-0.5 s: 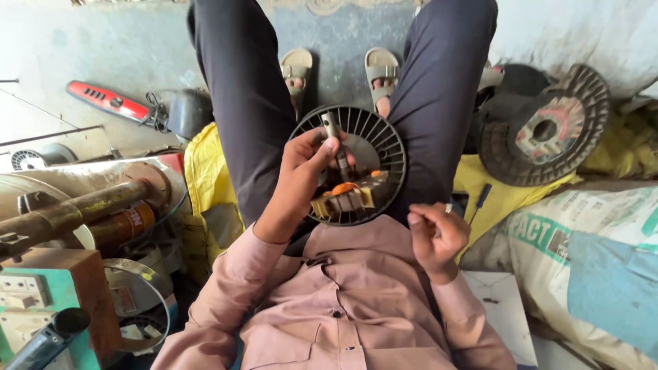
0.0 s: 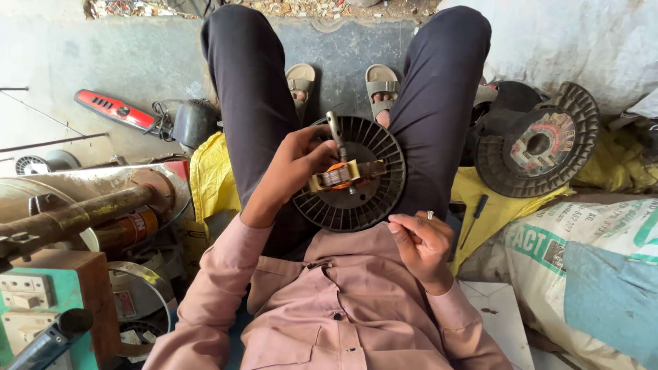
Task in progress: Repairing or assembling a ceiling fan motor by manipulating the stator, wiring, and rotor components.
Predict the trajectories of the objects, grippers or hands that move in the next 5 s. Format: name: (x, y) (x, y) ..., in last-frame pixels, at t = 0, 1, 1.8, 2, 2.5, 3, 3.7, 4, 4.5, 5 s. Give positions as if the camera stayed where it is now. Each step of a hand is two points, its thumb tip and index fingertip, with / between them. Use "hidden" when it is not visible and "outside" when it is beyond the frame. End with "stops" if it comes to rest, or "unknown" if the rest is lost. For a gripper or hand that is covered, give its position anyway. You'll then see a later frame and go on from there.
fan motor stator with metal shaft: (344, 175) (329, 174) (307, 146) (309, 148) (315, 156) (329, 166) (347, 172) (346, 171) (356, 162) (356, 123)
thin copper wire: hidden (415, 44) (366, 117) (362, 116) (364, 146) (358, 187) (378, 200) (386, 205) hidden hidden
left hand: (333, 143)/(340, 133) (344, 180)/(329, 144) (317, 176)/(298, 121) (316, 182)/(295, 119) (317, 190)/(309, 116) (332, 201)/(321, 123) (344, 193)/(332, 125) (345, 193)/(328, 120) (353, 188)/(347, 127) (338, 143)/(343, 122)
right hand: (389, 220)/(393, 215) (388, 85)/(391, 92) (390, 80)/(400, 74) (387, 78)/(395, 68) (393, 141)/(397, 127) (374, 202)/(377, 193) (382, 224)/(384, 220) (386, 224)/(388, 221) (392, 219)/(393, 210) (380, 212)/(384, 210)

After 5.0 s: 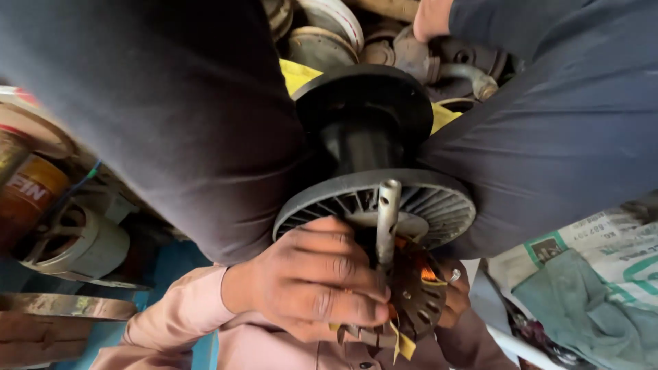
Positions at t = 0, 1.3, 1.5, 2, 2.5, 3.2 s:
fan motor stator with metal shaft: (396, 291) (365, 309) (378, 340) (389, 341) (391, 321) (406, 298)
left hand: (368, 329)/(380, 311) (374, 325)/(362, 289) (385, 356)/(374, 317) outside/(378, 311) (335, 339)/(382, 278) (359, 292)/(393, 251)
right hand: (394, 293)/(397, 284) (443, 199)/(450, 201) (439, 201)/(446, 198) (451, 188)/(464, 185) (492, 259)/(469, 260) outside/(475, 315)

